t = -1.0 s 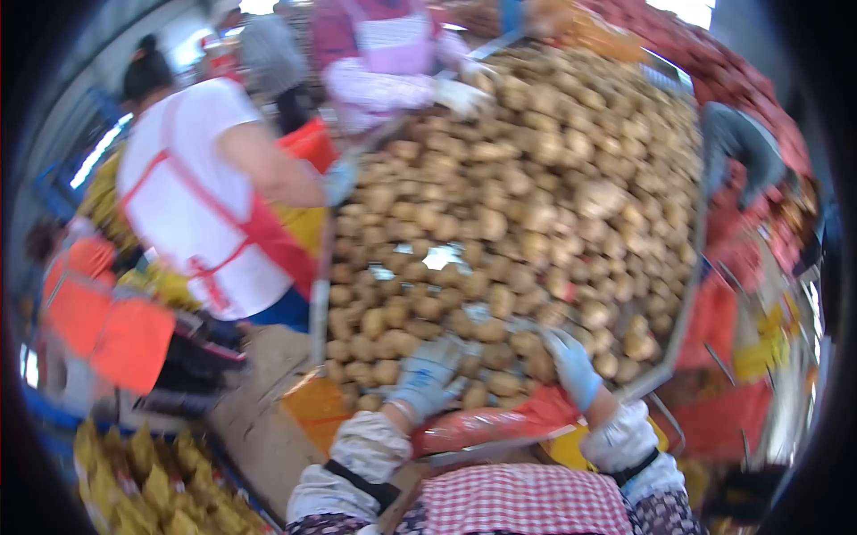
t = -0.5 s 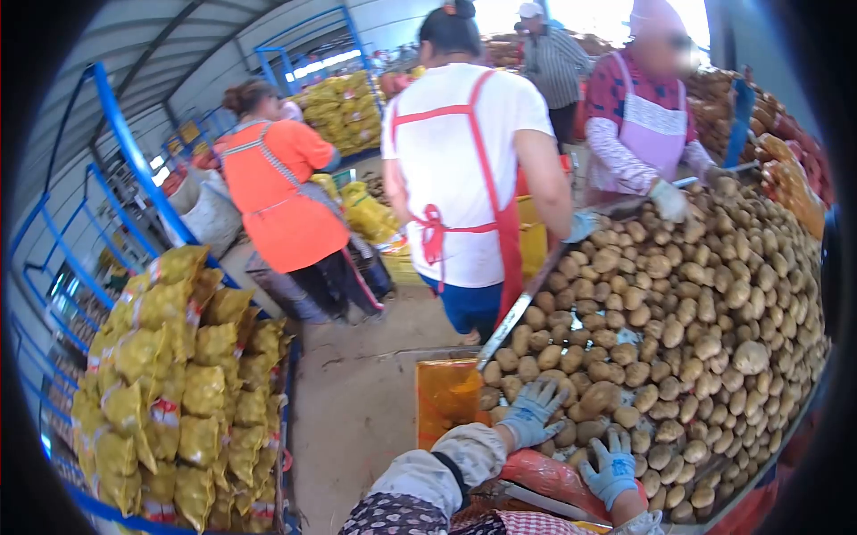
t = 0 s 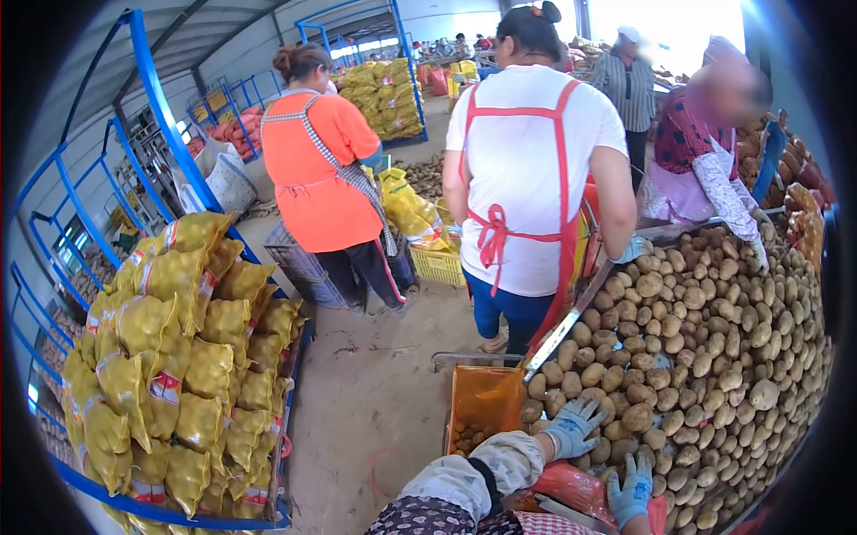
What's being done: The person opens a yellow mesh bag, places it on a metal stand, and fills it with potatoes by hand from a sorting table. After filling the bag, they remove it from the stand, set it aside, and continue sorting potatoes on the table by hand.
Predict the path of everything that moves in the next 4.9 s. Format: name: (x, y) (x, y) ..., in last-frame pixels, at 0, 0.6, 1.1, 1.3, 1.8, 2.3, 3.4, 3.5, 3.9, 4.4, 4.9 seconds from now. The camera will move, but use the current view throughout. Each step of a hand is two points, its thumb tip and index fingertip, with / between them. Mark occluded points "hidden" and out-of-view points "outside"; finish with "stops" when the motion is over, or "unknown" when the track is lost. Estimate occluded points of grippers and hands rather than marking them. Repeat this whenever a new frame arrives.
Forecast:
handful of potatoes: hidden hidden hidden hidden hidden hidden (550, 405) (550, 405) (561, 395) (518, 421) hidden
left hand: (593, 440)/(602, 411) (494, 398)/(493, 378) (497, 394)/(497, 375) (497, 393)/(497, 374) (499, 390)/(501, 372) (486, 383)/(488, 365) (584, 437)/(589, 400) (595, 444)/(606, 405) (610, 420)/(620, 375) (555, 389)/(558, 365) (522, 362)/(525, 353)
right hand: (612, 484)/(628, 460) (620, 473)/(630, 458) (623, 474)/(631, 459) (623, 475)/(632, 459) (625, 475)/(633, 460) (623, 472)/(639, 450) (635, 478)/(654, 454) (641, 479)/(662, 457) (639, 475)/(660, 453) (623, 460)/(637, 435) (608, 463)/(620, 439)

